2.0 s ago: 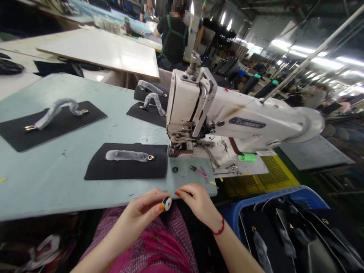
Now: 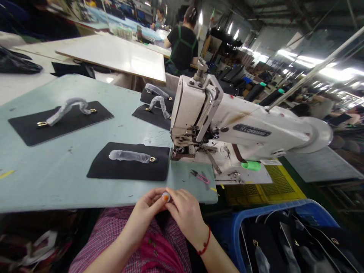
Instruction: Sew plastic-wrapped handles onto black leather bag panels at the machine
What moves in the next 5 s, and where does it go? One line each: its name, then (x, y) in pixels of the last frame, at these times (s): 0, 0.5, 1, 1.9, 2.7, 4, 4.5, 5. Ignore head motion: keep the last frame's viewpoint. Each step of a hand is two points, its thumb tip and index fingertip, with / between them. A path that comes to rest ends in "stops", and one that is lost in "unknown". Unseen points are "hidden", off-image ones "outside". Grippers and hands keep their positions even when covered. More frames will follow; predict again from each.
metal bobbin with black thread: (166, 196) (166, 207) (160, 204) (159, 203) (157, 202) hidden hidden hidden
small dark bobbin case: (174, 185) (172, 206) (166, 203) (164, 203) (161, 199) hidden hidden hidden
left hand: (166, 195)/(168, 190) (168, 205)/(171, 199) (163, 202)/(159, 194) (161, 201)/(164, 199) (160, 198)/(160, 194) unknown
right hand: (165, 202)/(165, 189) (176, 193)/(173, 197) (170, 192)/(169, 200) (166, 189)/(167, 193) (185, 183)/(181, 180) unknown

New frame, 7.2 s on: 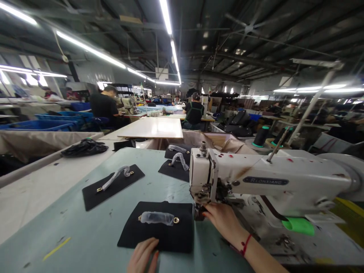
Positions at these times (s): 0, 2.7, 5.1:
black leather panel with plastic-wrapped handle: (159, 226) (141, 246) (133, 254)
left hand: (157, 254)/(159, 242) (168, 234)/(166, 209) (155, 242)/(155, 215)
right hand: (207, 212)/(205, 212) (359, 160)/(359, 168) (356, 157)/(360, 163)

